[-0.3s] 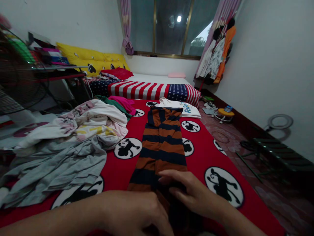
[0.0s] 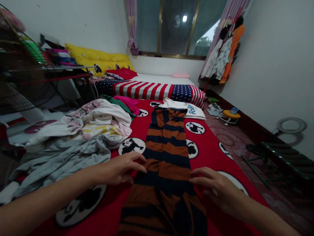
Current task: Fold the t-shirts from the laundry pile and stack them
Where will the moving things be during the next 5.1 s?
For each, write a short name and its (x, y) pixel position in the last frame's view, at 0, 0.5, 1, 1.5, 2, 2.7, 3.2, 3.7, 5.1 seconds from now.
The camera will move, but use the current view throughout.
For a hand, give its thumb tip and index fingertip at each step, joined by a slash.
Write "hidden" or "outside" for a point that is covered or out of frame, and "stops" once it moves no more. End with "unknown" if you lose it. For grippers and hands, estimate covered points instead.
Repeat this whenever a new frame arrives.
brown and navy striped t-shirt: (166, 167) (166, 161) (163, 162) (167, 141) (166, 141) (168, 142) (168, 145) stops
left hand: (132, 178)/(147, 173) (138, 184)/(148, 190) (134, 215)/(137, 214) (155, 125)/(151, 120) (154, 130)/(150, 124) (148, 152)/(150, 146) (179, 133)/(176, 124) stops
right hand: (203, 185)/(190, 182) (190, 185)/(179, 174) (192, 195)/(192, 198) (181, 132)/(185, 129) (181, 134)/(186, 130) (184, 156)/(183, 149) (184, 156)/(183, 153) (187, 126)/(187, 124) (174, 113)/(176, 110)

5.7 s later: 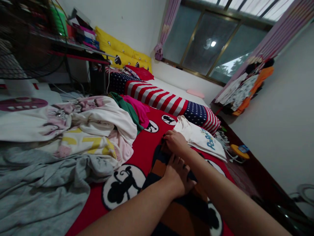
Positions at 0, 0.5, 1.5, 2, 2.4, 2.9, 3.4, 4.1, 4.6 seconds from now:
brown and navy striped t-shirt: (179, 190) (180, 189) (180, 189) (179, 190) (180, 189) (175, 190) (174, 191) (170, 188) (175, 191)

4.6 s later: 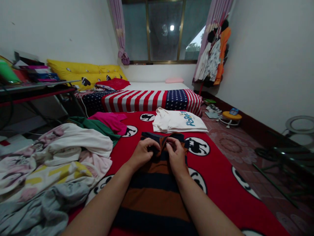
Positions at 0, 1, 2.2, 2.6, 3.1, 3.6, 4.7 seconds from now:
brown and navy striped t-shirt: (157, 180) (157, 183) (158, 183) (159, 181) (155, 183) (150, 189) (159, 180)
left hand: (149, 153)/(160, 150) (141, 166)/(147, 167) (155, 147)/(152, 136) (155, 146)/(152, 136) (136, 169)/(134, 157) (129, 175)/(126, 178) (162, 170)/(159, 154)
right hand: (168, 144)/(167, 139) (176, 145)/(175, 145) (168, 149)/(173, 139) (168, 148)/(173, 139) (182, 181)/(179, 171) (190, 220)/(192, 228) (161, 177)/(164, 159)

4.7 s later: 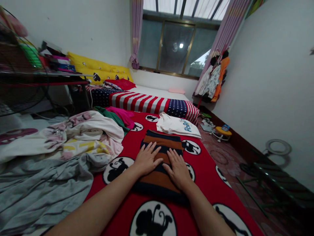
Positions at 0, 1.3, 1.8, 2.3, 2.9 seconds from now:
brown and navy striped t-shirt: (162, 163) hidden hidden (178, 121) (176, 122)
left hand: (163, 158)/(161, 147) (138, 138)/(139, 134) (142, 140)/(142, 137) (143, 142)/(143, 138) (144, 148)/(147, 144)

